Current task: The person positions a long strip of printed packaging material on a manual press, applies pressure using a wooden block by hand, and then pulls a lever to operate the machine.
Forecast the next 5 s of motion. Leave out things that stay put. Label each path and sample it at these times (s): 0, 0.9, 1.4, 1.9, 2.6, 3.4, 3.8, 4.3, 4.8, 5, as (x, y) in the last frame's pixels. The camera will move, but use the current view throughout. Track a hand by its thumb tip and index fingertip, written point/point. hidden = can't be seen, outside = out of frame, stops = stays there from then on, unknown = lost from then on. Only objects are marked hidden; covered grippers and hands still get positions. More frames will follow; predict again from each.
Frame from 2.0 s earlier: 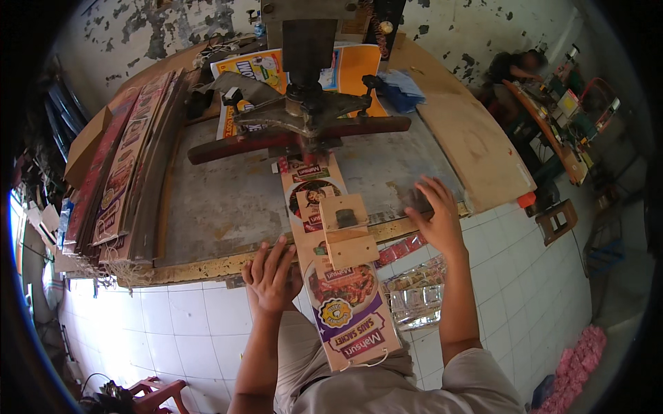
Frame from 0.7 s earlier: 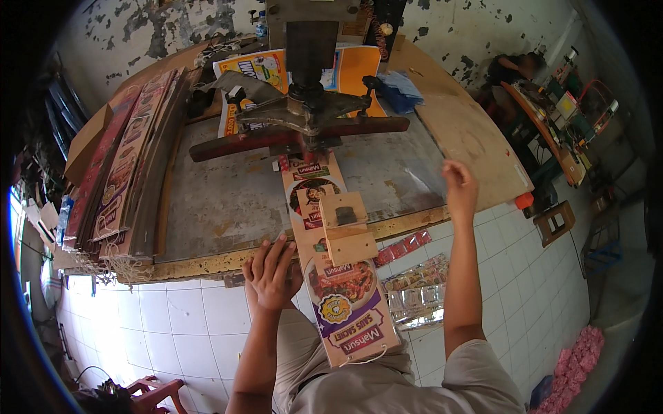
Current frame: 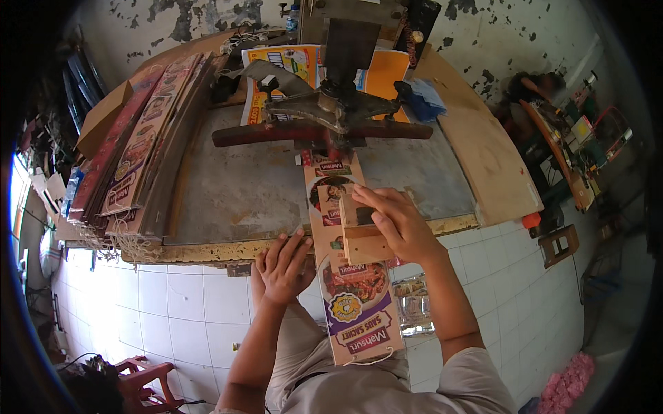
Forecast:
left hand: (306, 258)/(306, 240) (304, 258)/(307, 242) (303, 259)/(307, 242) (303, 259)/(306, 241) (303, 259)/(304, 241) (301, 258)/(302, 240) (322, 254)/(315, 224) (357, 265)/(356, 222) stops
right hand: (374, 215)/(359, 186) (395, 201)/(388, 170) (383, 211)/(373, 184) (375, 223)/(370, 187) (373, 222)/(366, 191) (391, 228)/(387, 212) (388, 225)/(385, 217) stops

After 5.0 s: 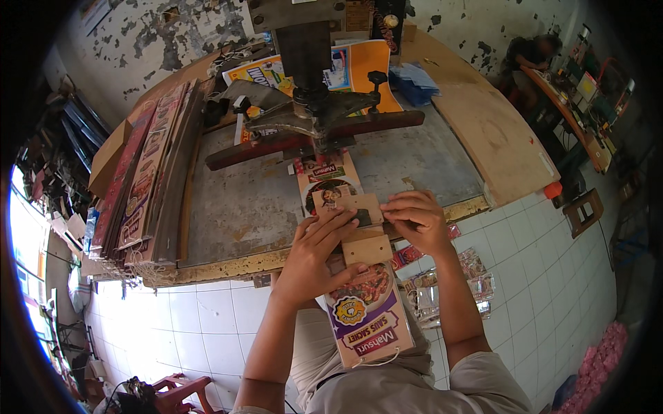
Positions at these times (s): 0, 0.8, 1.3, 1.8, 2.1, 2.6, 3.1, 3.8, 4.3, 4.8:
left hand: (360, 267)/(354, 223) (361, 267)/(354, 223) (359, 266)/(355, 222) (359, 268)/(355, 223) (361, 268)/(356, 223) (361, 267)/(355, 223) (360, 269)/(356, 224) (360, 268)/(355, 224) (358, 266)/(346, 222) (321, 262)/(309, 236)
right hand: (392, 220)/(387, 217) (393, 219)/(387, 216) (386, 223)/(377, 209) (383, 226)/(375, 212) (383, 224)/(377, 212) (383, 226)/(371, 211) (384, 225)/(374, 212) (385, 225)/(373, 211) (389, 224)/(383, 202) (378, 266)/(374, 248)

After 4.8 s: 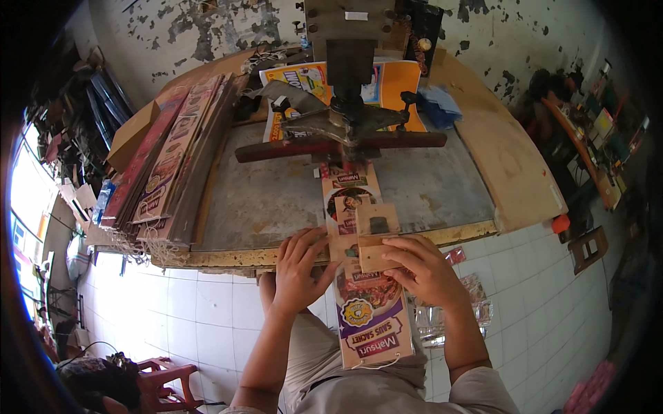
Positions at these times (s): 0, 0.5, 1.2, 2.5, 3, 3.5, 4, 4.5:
wooden block jig with dark patch: (379, 237) (363, 230) (352, 179) (351, 180) (351, 182) (348, 181) (360, 212) (474, 191)
long printed Mahsuri cardboard strip: (364, 267) (367, 265) (365, 253) stops
left hand: (335, 264)/(327, 238) (338, 259)/(333, 232) (338, 261)/(333, 233) (337, 267)/(332, 239) (335, 266)/(330, 237) (329, 265)/(331, 237) outside outside
right hand: (389, 274)/(388, 256) (382, 264)/(379, 246) (363, 203)/(359, 189) (378, 188)/(381, 177) (378, 197)/(376, 180) (370, 194)/(372, 181) (380, 239)/(383, 222) (476, 213)/(484, 204)

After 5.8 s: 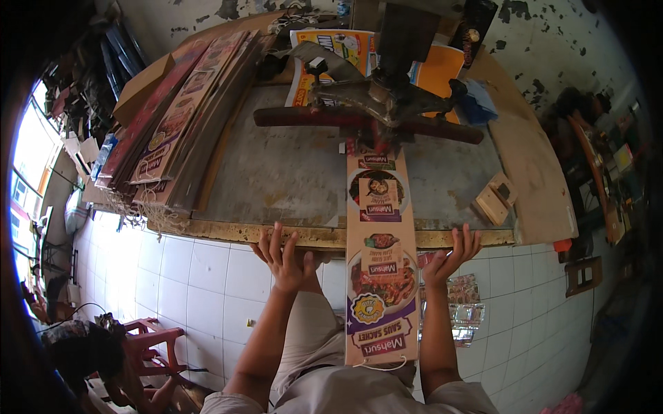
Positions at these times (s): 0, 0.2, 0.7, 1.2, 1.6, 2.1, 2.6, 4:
long printed Mahsuri cardboard strip: (381, 252) (381, 252) (381, 252) (381, 252) (381, 252) (381, 252) (381, 252) (377, 198)
left hand: (308, 250)/(292, 233) (308, 249)/(292, 234) (306, 249)/(291, 235) (306, 249)/(291, 235) (304, 249)/(290, 235) (304, 250)/(290, 235) (306, 249)/(292, 234) (352, 226)/(352, 199)
right hand: (441, 253)/(454, 229) (441, 254)/(454, 231) (440, 254)/(453, 232) (439, 255)/(454, 233) (437, 254)/(453, 233) (437, 254)/(454, 233) (440, 252)/(454, 234) (407, 253)/(415, 225)

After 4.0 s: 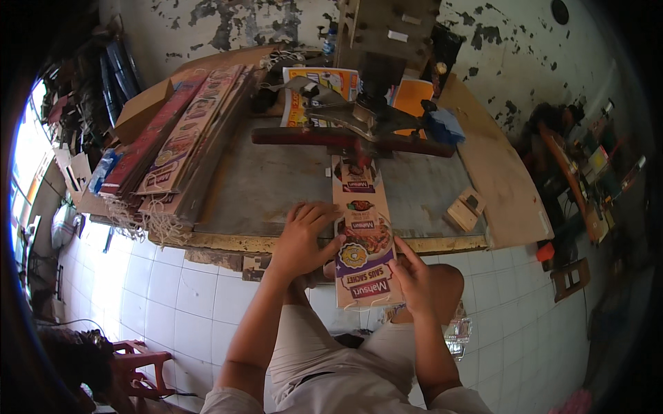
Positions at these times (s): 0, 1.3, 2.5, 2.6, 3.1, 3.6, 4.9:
wooden block jig with dark patch: (466, 210) (466, 210) (466, 210) (466, 210) (467, 208) (391, 220) (374, 229)
left hand: (340, 237)/(339, 214) (336, 246)/(339, 217) (335, 246)/(339, 218) (335, 246)/(339, 218) (325, 261)/(332, 239) (326, 260)/(336, 245) (326, 259)/(334, 246)
right hand: (390, 260)/(396, 238) (384, 233)/(386, 212) (384, 232)/(386, 211) (384, 232)/(386, 211) (463, 223)/(469, 210) (400, 257)/(398, 233) (447, 237)/(453, 221)

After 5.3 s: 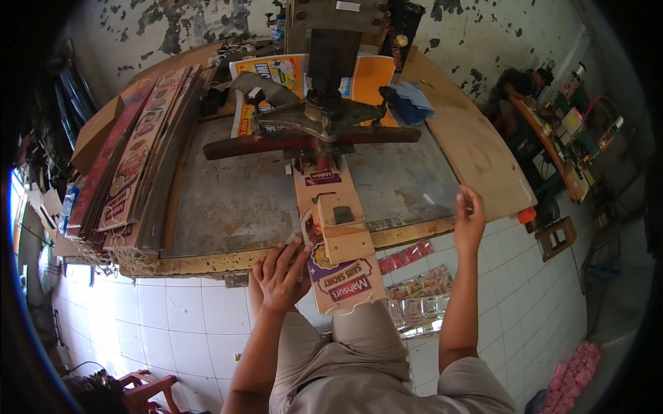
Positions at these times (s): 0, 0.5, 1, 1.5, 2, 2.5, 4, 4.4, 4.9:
small clear plastic piece: (440, 202) (361, 196) (339, 204) (340, 205) (339, 206) (341, 208) (341, 209) (340, 208) hidden
right hand: (453, 200)/(460, 188) (381, 188)/(381, 180) (357, 213)/(338, 184) (350, 219)/(340, 178) (348, 223)/(339, 180) (351, 224)/(349, 181) (345, 231)/(347, 188) (360, 250)/(362, 223) (352, 256)/(346, 231)

